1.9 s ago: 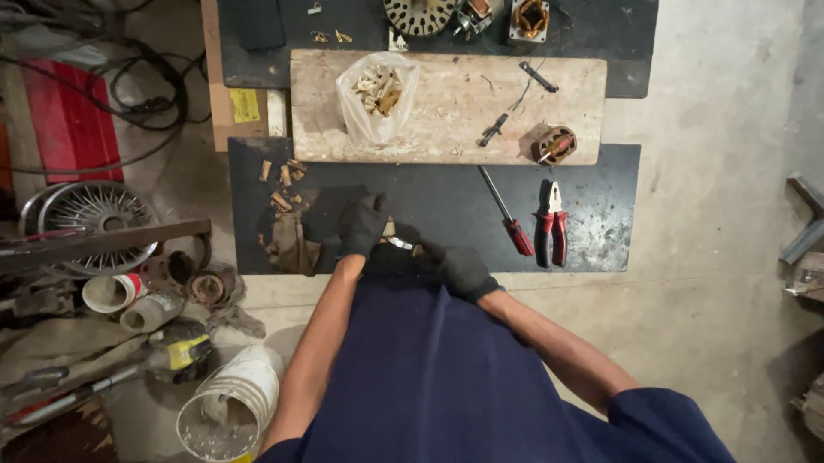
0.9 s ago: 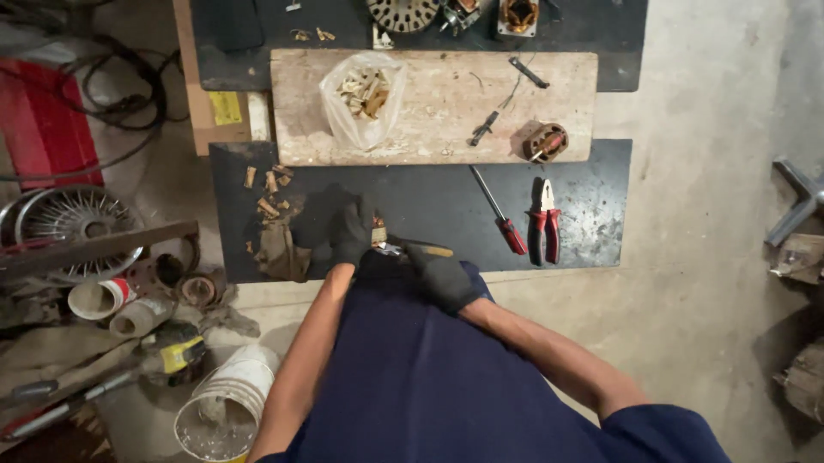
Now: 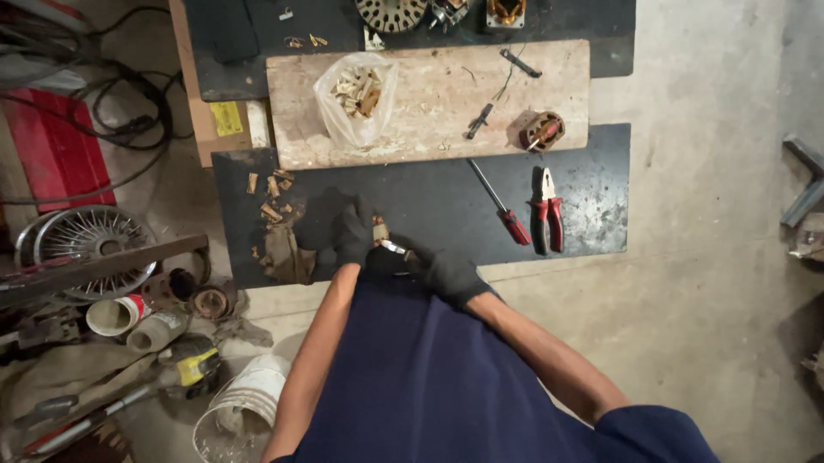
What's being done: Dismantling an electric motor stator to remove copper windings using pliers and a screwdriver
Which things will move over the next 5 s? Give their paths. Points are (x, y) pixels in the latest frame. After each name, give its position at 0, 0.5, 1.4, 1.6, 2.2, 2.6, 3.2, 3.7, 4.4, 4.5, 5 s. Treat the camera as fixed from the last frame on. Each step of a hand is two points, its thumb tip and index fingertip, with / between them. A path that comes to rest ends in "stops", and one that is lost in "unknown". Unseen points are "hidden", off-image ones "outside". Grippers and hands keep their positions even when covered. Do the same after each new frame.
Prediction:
left hand: (366, 203)/(360, 215) (364, 202)/(361, 216) (374, 213)/(364, 217) (370, 208)/(361, 219) (364, 205)/(361, 219) (368, 213)/(356, 214) (364, 205)/(358, 219) (351, 212)/(354, 225) (362, 203)/(357, 212) stops
right hand: (404, 272)/(405, 239) (408, 260)/(399, 232) (403, 260)/(399, 231) (404, 269)/(400, 240) (398, 260)/(402, 228) (413, 270)/(407, 231) (389, 251)/(392, 234) (403, 269)/(410, 248) (415, 269)/(411, 245) (414, 267)/(413, 236) (398, 264)/(399, 247)

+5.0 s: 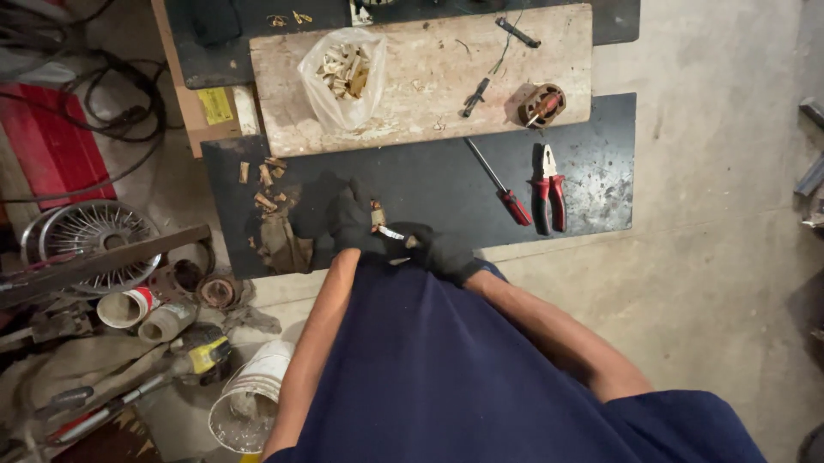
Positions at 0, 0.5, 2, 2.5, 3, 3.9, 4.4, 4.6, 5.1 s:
left hand: (358, 182)/(355, 195) (373, 203)/(359, 201) (371, 210)/(359, 199) (373, 192)/(363, 200) (371, 196)/(355, 178) (376, 217)/(363, 202) (372, 201)/(360, 188) (377, 206)/(357, 187) (356, 181)/(363, 200)
right hand: (397, 244)/(399, 227) (398, 245)/(397, 223) (400, 250)/(405, 228) (406, 259)/(412, 229) (404, 256)/(415, 233) (401, 259)/(409, 229) (403, 242)/(408, 214) (405, 252)/(403, 226) (409, 256)/(408, 227)

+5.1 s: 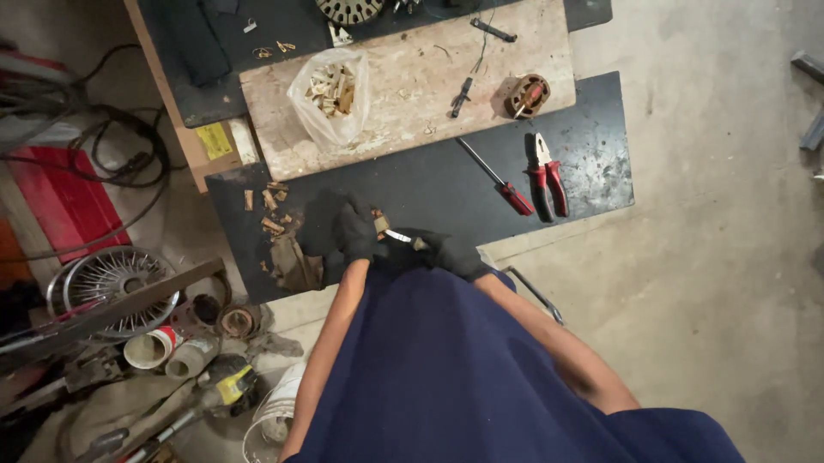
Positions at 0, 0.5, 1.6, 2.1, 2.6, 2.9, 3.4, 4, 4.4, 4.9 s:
left hand: (353, 194)/(363, 211) (352, 191)/(362, 208) (362, 200)/(357, 213) (364, 215)/(351, 210) (366, 201)/(357, 206) (357, 199)/(358, 206) (366, 208)/(356, 205) (355, 202)/(353, 209) stops
right hand: (413, 260)/(409, 231) (405, 258)/(400, 230) (403, 257)/(405, 231) (397, 242)/(404, 223) (417, 257)/(421, 233) (416, 252)/(417, 225) (408, 267)/(408, 234) (410, 254)/(405, 233) (411, 246)/(428, 245) (394, 252)/(395, 239)

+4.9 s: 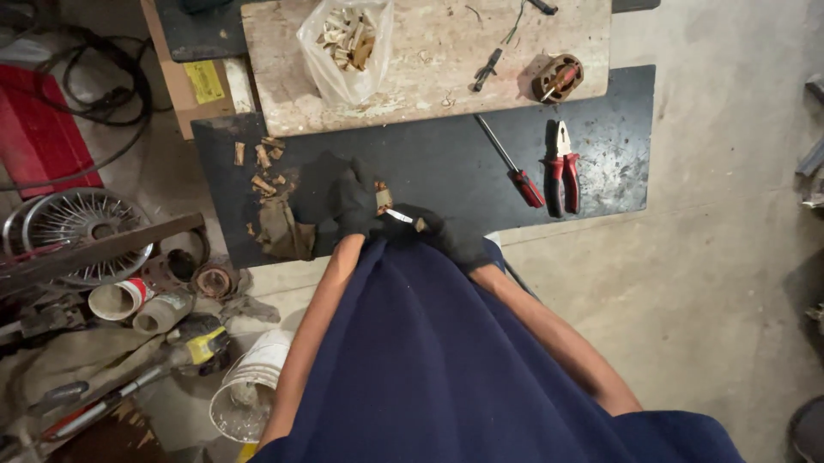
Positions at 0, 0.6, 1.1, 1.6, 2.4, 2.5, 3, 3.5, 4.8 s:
left hand: (368, 170)/(355, 170) (355, 160)/(361, 179) (356, 162)/(359, 178) (370, 175)/(355, 170) (354, 161)/(370, 181) (354, 161)/(366, 178) (351, 166)/(362, 184) (368, 179)/(366, 185) (363, 165)/(370, 182)
right hand: (405, 227)/(406, 213) (408, 230)/(406, 205) (408, 235)/(411, 206) (404, 236)/(409, 211) (409, 245)/(406, 216) (410, 243)/(409, 216) (413, 238)/(412, 214) (404, 240)/(406, 202) (405, 234)/(401, 210)

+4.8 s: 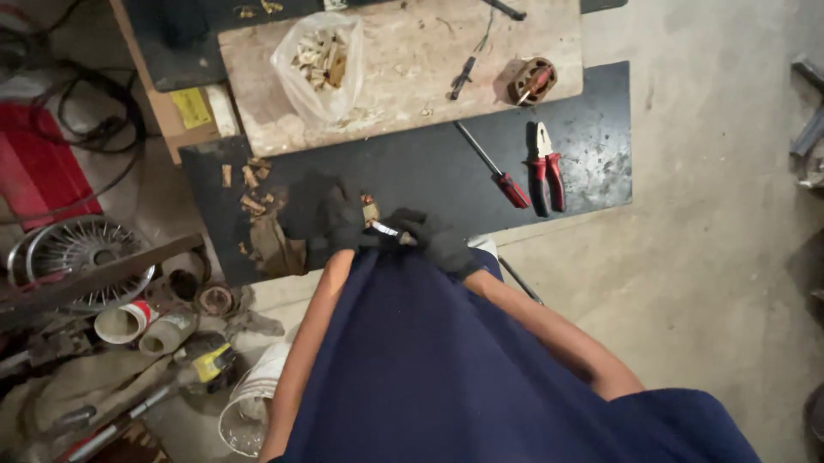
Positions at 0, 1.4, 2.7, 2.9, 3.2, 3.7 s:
small stator with copper windings: (369, 211) (371, 207) (366, 208) (361, 197) (360, 205) (366, 206)
left hand: (347, 179)/(356, 196) (359, 199)/(343, 180) (360, 195)/(344, 173) (361, 203)/(337, 175) (353, 195)/(326, 170) (351, 194)/(331, 181)
right hand: (391, 245)/(386, 222) (390, 241)/(393, 218) (405, 243)/(407, 227) (405, 237)/(401, 219) (398, 228)/(387, 207) (399, 235)/(395, 210)

